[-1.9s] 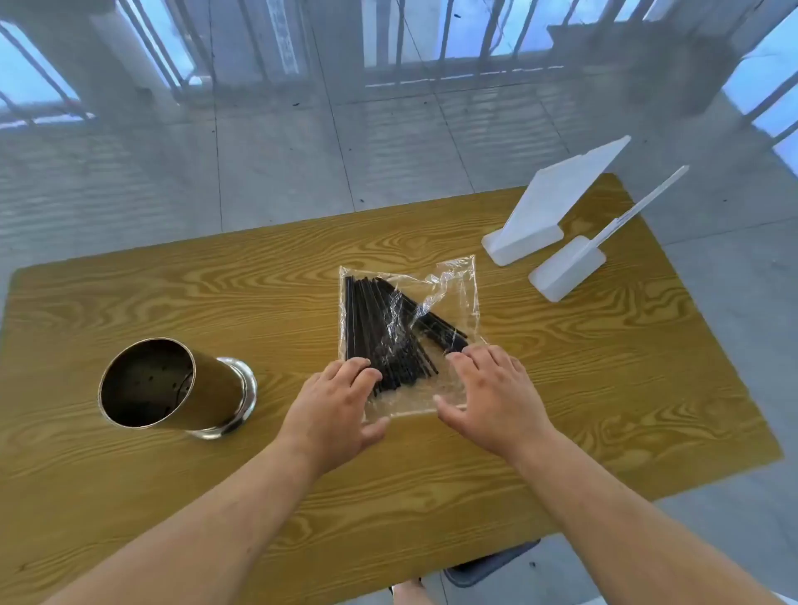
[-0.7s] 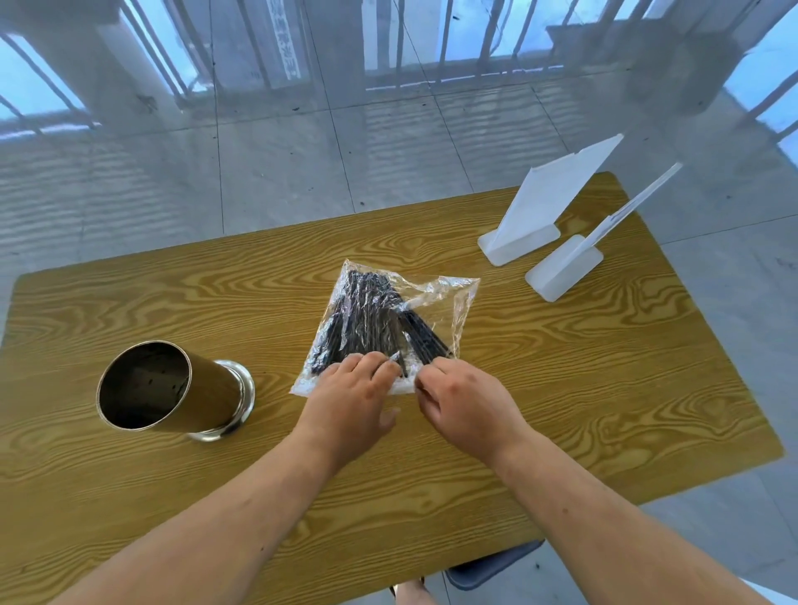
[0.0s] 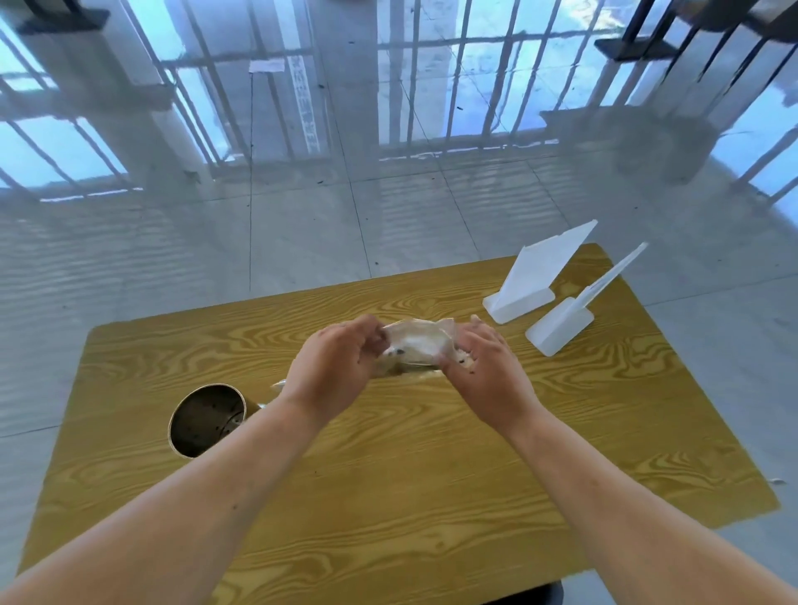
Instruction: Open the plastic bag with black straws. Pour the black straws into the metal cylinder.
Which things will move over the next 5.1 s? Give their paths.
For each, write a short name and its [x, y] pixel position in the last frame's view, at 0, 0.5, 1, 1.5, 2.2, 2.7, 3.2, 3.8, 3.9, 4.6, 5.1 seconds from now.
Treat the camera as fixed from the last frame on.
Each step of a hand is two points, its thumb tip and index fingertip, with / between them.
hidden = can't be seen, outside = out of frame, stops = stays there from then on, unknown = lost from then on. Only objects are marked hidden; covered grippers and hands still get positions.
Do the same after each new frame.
clear plastic bag: [411, 347] [374, 336] [341, 295] [304, 250] [194, 193] [166, 194] [150, 196] [125, 187] [139, 201] [150, 219] [210, 217]
bunch of black straws: [397, 362] [390, 421] [374, 371] [333, 354] [232, 286] [270, 306] [288, 266] [284, 284] [293, 308] [292, 302] [321, 304]
left hand: [377, 345]/[381, 341] [390, 363]/[334, 289] [298, 259]/[297, 253] [168, 108]/[168, 125] [103, 93]/[154, 56] outside outside outside outside outside [55, 233]/[48, 209]
right hand: [438, 353]/[440, 352] [395, 282]/[401, 305] [321, 237]/[366, 243] [382, 208]/[400, 230] [389, 180]/[455, 159] [357, 149]/[357, 157] [336, 55]/[328, 66] [397, 45]/[385, 59] [399, 52]/[385, 63] [325, 78]/[312, 86] [362, 105]/[354, 117]

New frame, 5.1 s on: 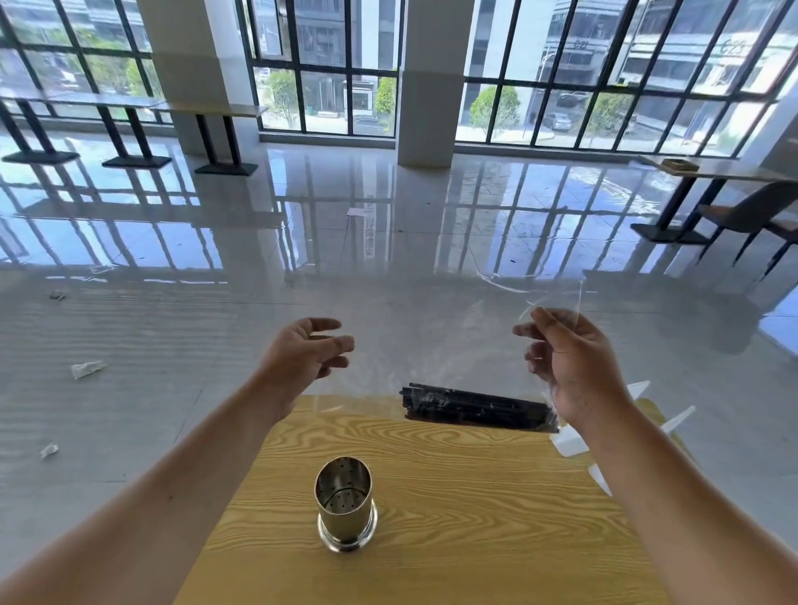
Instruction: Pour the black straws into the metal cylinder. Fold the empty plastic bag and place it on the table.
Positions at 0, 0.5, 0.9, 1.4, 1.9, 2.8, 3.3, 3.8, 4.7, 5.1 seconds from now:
clear plastic bag: [439, 349] [432, 374] [433, 395] [417, 405] [380, 393] [360, 379] [365, 377] [364, 378] [492, 358] [462, 376]
bunch of black straws: [479, 408] [463, 428] [472, 447] [437, 463] [418, 449] [345, 477] [350, 483] stops
left hand: [352, 343]/[343, 329] [341, 364]/[338, 362] [330, 395]/[329, 399] [322, 426]/[325, 431] [303, 447]/[305, 450] [301, 449]/[301, 456] [307, 450]/[315, 453] [296, 458]/[301, 462] [401, 403]/[396, 406] [398, 381]/[392, 377]
right hand: [532, 311]/[533, 319] [520, 334]/[514, 338] [507, 354]/[501, 358] [479, 358]/[474, 363] [405, 338]/[404, 345] [368, 317]/[371, 328] [382, 306]/[387, 316] [378, 304]/[383, 314] [584, 327]/[588, 332] [550, 382]/[550, 383]

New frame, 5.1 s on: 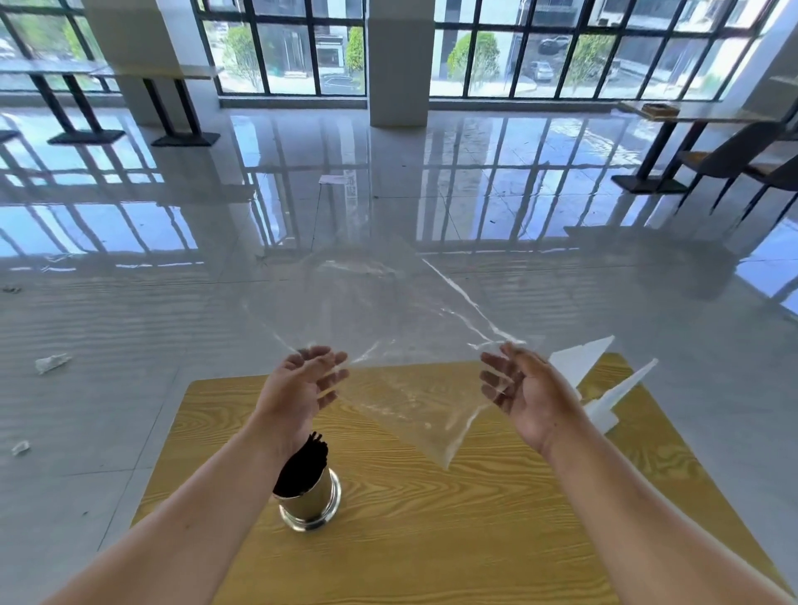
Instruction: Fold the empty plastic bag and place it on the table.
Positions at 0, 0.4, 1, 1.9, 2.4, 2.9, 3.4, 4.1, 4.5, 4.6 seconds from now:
clear plastic bag: [405, 347] [397, 374] [422, 398] [493, 444] [483, 460] [466, 508] [456, 502] stops
left hand: [336, 358]/[329, 353] [361, 329]/[358, 322] [349, 332]/[348, 327] [419, 405]/[420, 379] [415, 417]/[402, 386] [462, 520]/[445, 475] [446, 513]/[436, 471] [446, 513]/[436, 471] [446, 502]/[437, 461] [441, 499]/[435, 450]
right hand: [499, 347]/[499, 348] [492, 342]/[503, 324] [466, 346]/[467, 339] [538, 404]/[525, 376] [523, 408]/[525, 385] [473, 511]/[476, 468] [469, 511]/[469, 473] [469, 516]/[468, 473] [468, 503]/[468, 465] [467, 497]/[464, 456]

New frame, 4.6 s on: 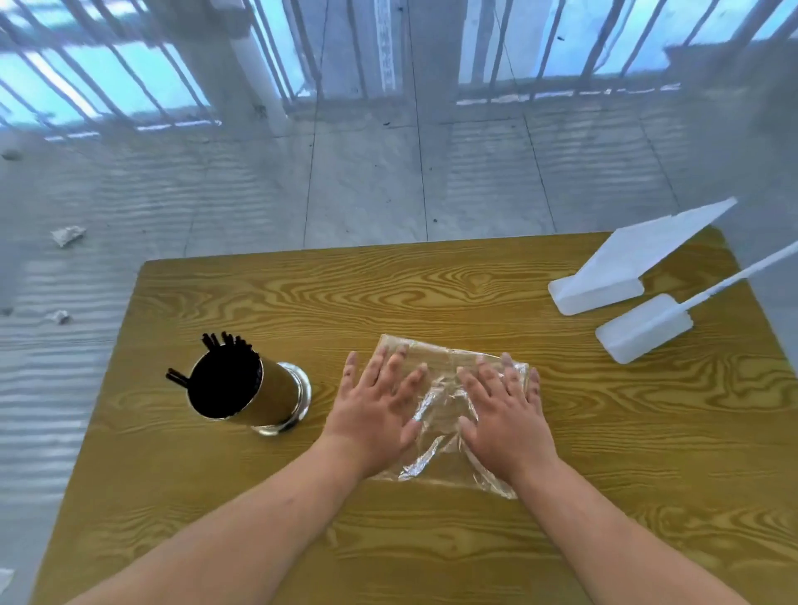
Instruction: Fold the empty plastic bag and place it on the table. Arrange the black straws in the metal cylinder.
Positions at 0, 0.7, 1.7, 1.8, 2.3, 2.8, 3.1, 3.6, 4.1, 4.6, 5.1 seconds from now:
bunch of black straws: [223, 377] [223, 377] [223, 377] [223, 377] [223, 377] [223, 377] [208, 374] [235, 375] [196, 378] [196, 378] [222, 375]
left hand: [422, 416]/[420, 359] [230, 388]/[174, 328] [94, 267]/[77, 269] [41, 241]/[51, 249] [111, 313]/[132, 312] [139, 320]/[158, 320] [186, 340]/[186, 334] [227, 344]/[214, 362] [49, 207]/[52, 235] [182, 326]/[188, 331] [228, 380]/[228, 358]
right hand: [460, 412]/[464, 362] [278, 387]/[298, 337] [239, 317]/[249, 361] [195, 305]/[229, 352] [154, 295]/[215, 323] [126, 276]/[186, 293] [180, 298]/[196, 339] [217, 357]/[239, 346] [188, 291]/[234, 337] [214, 261]/[200, 303] [264, 341]/[264, 348]

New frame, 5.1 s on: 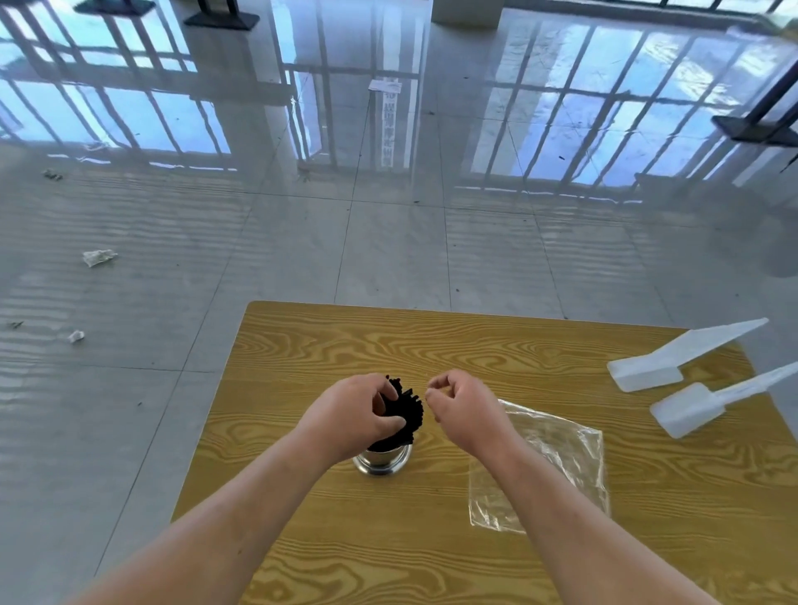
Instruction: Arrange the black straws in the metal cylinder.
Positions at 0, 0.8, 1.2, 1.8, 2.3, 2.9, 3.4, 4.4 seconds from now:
bunch of black straws: [399, 414] [398, 421] [387, 415] [382, 415] [382, 415] [389, 411] [395, 407] [385, 415]
left hand: [401, 420]/[394, 400] [402, 395]/[403, 392] [404, 365]/[395, 367] [330, 271]/[328, 278] [364, 396]/[360, 394] [398, 463]/[394, 424] [397, 431]/[396, 424] [330, 278]/[327, 275]
right hand: [428, 389]/[425, 395] [441, 411]/[421, 401] [442, 395]/[425, 394] [419, 386]/[409, 370] [430, 324]/[418, 359] [418, 407]/[420, 420] [424, 429]/[416, 434] [439, 390]/[424, 389]

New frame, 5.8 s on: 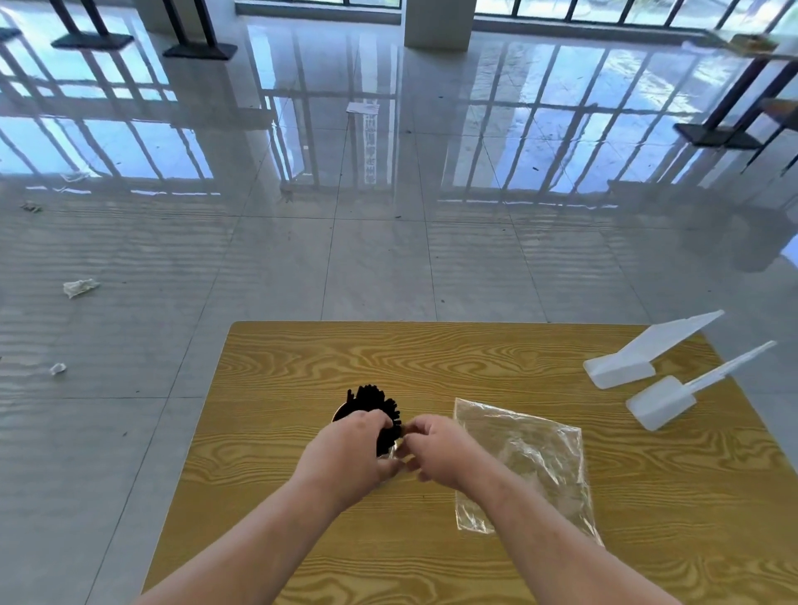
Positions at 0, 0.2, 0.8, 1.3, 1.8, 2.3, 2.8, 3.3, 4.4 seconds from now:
bunch of black straws: [374, 412] [373, 406] [385, 418] [380, 433] [365, 427] stops
left hand: [408, 455]/[391, 422] [394, 442]/[392, 423] [387, 419]/[386, 421] [377, 412]/[379, 413] [357, 365]/[356, 367] [330, 325]/[327, 325] [341, 415]/[341, 400] [356, 416]/[343, 376] [355, 391]/[351, 391]
right hand: [408, 444]/[394, 451] [398, 454]/[380, 458] [417, 433]/[401, 435] [409, 425]/[395, 429] [420, 406]/[404, 411] [378, 380]/[375, 385] [401, 360]/[392, 391] [382, 417]/[389, 402] [395, 423]/[388, 418]

